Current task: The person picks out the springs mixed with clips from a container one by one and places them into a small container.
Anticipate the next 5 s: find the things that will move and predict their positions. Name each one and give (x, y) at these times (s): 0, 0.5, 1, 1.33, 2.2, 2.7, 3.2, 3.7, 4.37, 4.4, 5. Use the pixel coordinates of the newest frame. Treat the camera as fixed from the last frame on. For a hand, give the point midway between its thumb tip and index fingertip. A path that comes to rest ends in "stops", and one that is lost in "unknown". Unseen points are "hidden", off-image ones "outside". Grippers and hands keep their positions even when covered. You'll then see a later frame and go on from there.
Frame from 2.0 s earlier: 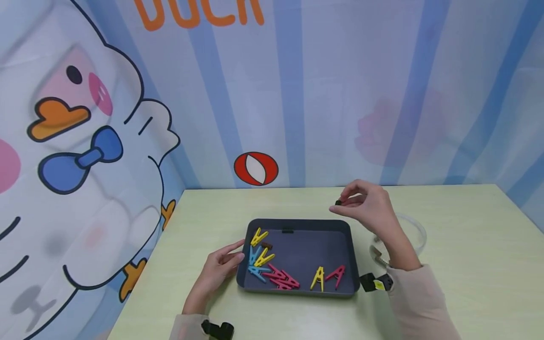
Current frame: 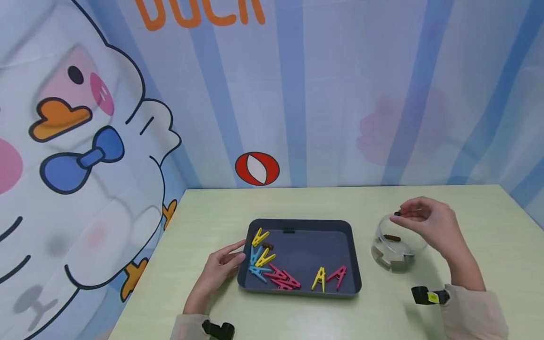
small black spring: (397, 213) (398, 216) (387, 236) stops
right hand: (386, 211) (387, 213) (388, 210) (383, 205) (362, 198) (343, 199) (325, 205) (313, 207) (296, 212) (296, 212) (291, 213)

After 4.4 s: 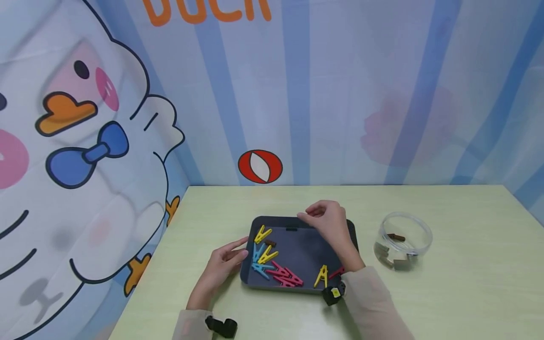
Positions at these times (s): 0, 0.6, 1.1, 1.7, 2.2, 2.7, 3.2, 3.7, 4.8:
right hand: (299, 210) (294, 211) (290, 215) (288, 221) stops

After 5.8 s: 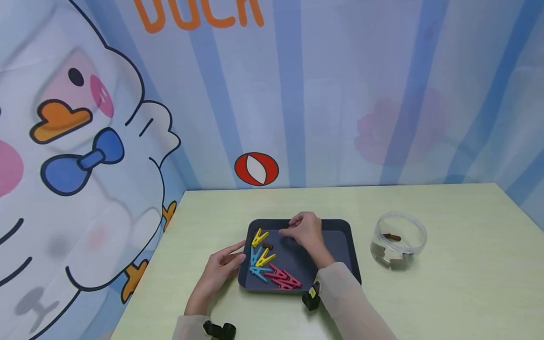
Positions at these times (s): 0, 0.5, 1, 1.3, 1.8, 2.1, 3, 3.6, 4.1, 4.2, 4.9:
dark green spring: (287, 228) (287, 226) (289, 222) (291, 218) (294, 214) (296, 212) (305, 209) (318, 207) (335, 208) (339, 208) (366, 209)
right hand: (283, 224) (284, 223) (286, 219) (288, 216) (293, 211) (295, 209) (303, 207) (316, 206) (332, 205) (336, 205) (361, 207)

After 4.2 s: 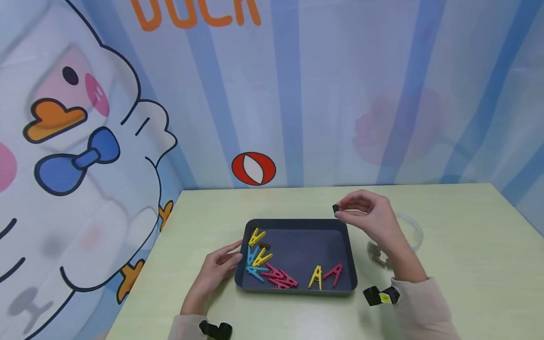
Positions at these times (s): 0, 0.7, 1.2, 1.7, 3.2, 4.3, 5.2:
dark green spring: (336, 208) (362, 209) (381, 212) (393, 215) (401, 242) stops
right hand: (333, 205) (357, 207) (374, 210) (385, 213) (384, 211) (350, 200) (311, 205)

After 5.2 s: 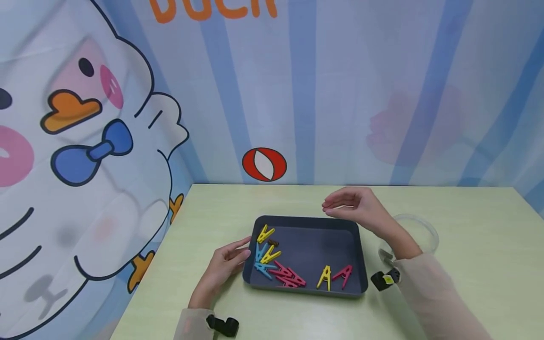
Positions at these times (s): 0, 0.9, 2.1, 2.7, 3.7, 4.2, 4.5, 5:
right hand: (322, 205) (299, 213) (275, 227) (272, 232) stops

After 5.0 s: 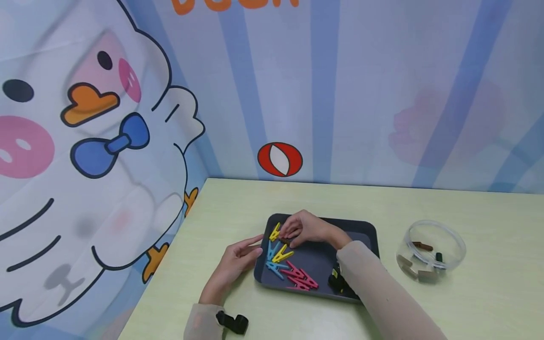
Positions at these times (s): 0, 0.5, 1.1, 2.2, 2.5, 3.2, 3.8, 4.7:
brown spring: (286, 240) (287, 240) (290, 236) (306, 226) (310, 223) (318, 218) (327, 214) (351, 213)
right hand: (284, 235) (285, 234) (288, 231) (302, 220) (306, 218) (314, 214) (323, 212) (347, 211)

